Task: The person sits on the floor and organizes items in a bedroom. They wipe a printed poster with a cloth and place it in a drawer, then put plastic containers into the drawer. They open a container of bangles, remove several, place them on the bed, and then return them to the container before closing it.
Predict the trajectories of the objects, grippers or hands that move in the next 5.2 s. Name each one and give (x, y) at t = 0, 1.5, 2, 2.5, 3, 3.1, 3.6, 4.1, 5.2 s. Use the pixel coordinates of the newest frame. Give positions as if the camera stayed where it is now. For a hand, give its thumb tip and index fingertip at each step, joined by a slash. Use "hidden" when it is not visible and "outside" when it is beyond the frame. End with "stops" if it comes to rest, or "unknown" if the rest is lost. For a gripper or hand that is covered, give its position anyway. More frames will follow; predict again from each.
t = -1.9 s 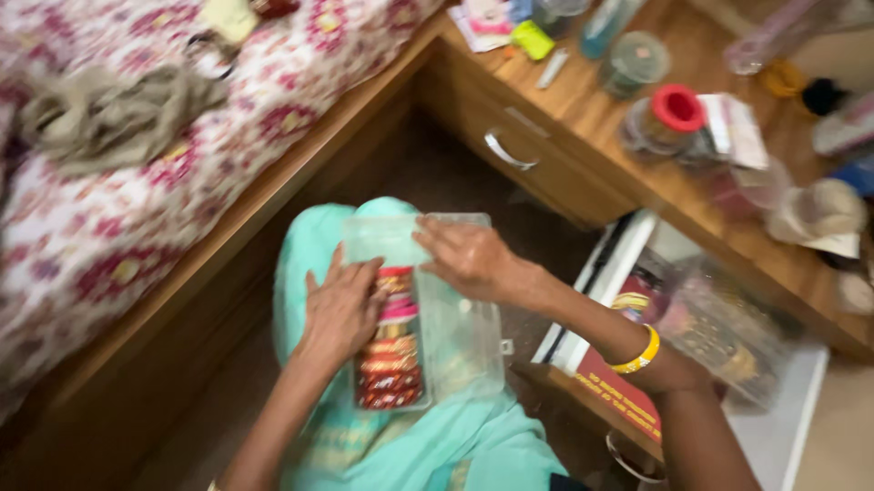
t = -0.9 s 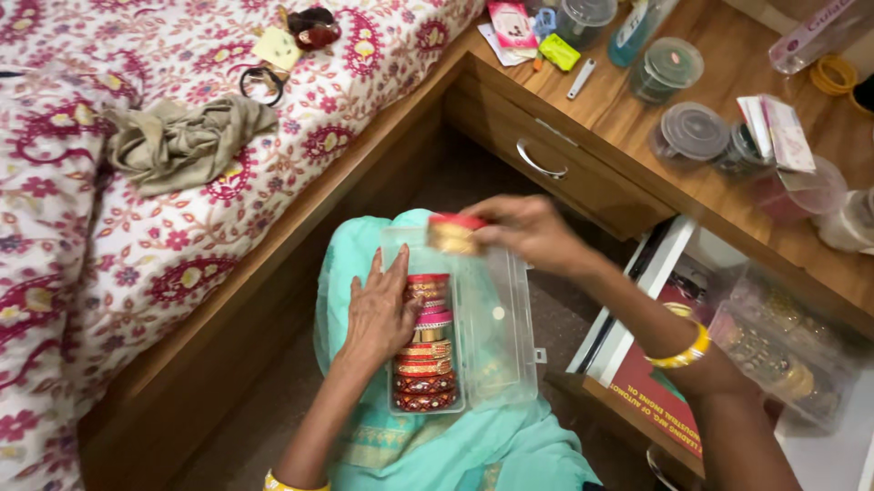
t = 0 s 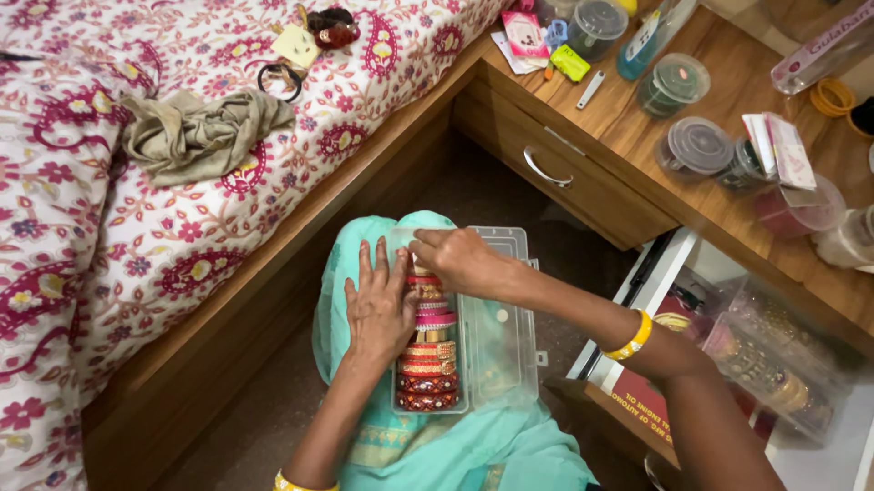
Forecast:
clear plastic bangle box with hinged lid: (437, 322) (434, 300) (435, 283) (443, 280) (439, 275) (440, 277) (438, 277) (442, 281) (432, 284)
stack of red and gold bangles: (423, 259) (419, 227) stops
left hand: (415, 296)/(403, 248) (389, 284)/(373, 244) (400, 260)/(378, 228) (422, 274)/(393, 229) (407, 264)/(388, 230) (409, 261)/(388, 228) (420, 268)/(373, 225) (429, 279)/(402, 220) (397, 276)/(388, 248)
right hand: (432, 270)/(419, 245) (522, 234)/(512, 230) (522, 211)/(516, 202) (528, 210)/(524, 201) (530, 206)/(528, 197) (527, 206)/(525, 198) (519, 218)/(520, 202) (504, 222)/(515, 194) (462, 265)/(470, 228)

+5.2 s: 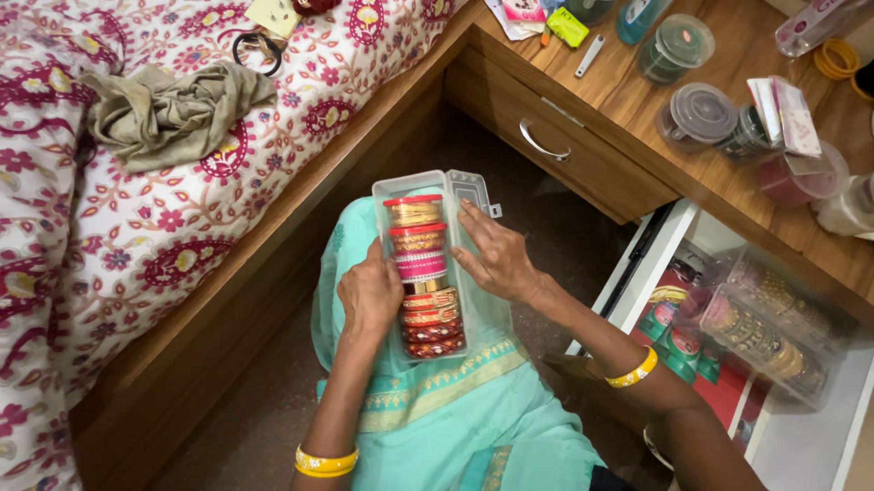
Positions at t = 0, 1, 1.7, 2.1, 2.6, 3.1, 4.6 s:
pale yellow card of earrings: (273, 14) outside (358, 83) (438, 232) (442, 261) (445, 269) (444, 259)
left hand: (389, 260)/(380, 231) (401, 243)/(357, 197) (393, 229)/(367, 198) (395, 230)/(368, 196) (399, 232)/(370, 194) (399, 231)/(368, 194) (415, 251)/(421, 196)
right hand: (456, 247)/(464, 209) (263, 20)/(281, 17) (391, 93)/(385, 65) (462, 238)/(458, 229) (456, 274)/(456, 260) (449, 281)/(460, 289) (445, 278)/(451, 274)

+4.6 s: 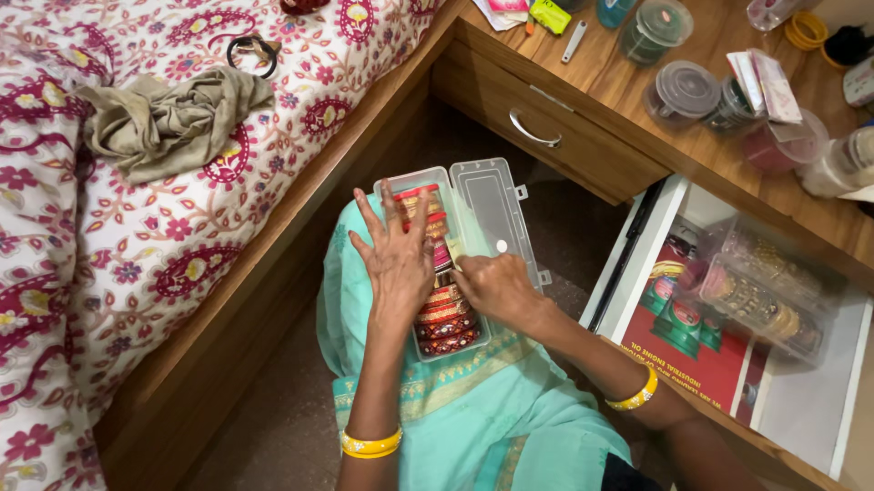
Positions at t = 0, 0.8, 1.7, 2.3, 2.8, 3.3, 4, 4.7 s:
clear plastic bangle box with hinged lid: (442, 259) (436, 257) (430, 264) (428, 264) (435, 257) (445, 237) (434, 178) (442, 193)
left hand: (425, 246)/(428, 193) (436, 264)/(425, 209) (378, 248)/(368, 211) (392, 249)/(379, 215) (411, 252)/(397, 219) (420, 223)/(370, 197) (424, 190)/(358, 187) (352, 199)/(336, 170)
right hand: (456, 271)/(461, 267) (524, 227)/(536, 207) (451, 254)/(454, 224) (410, 264)/(412, 245) (453, 232)/(445, 215) (477, 208)/(455, 211) (518, 191)/(503, 198) (514, 160)/(497, 167)

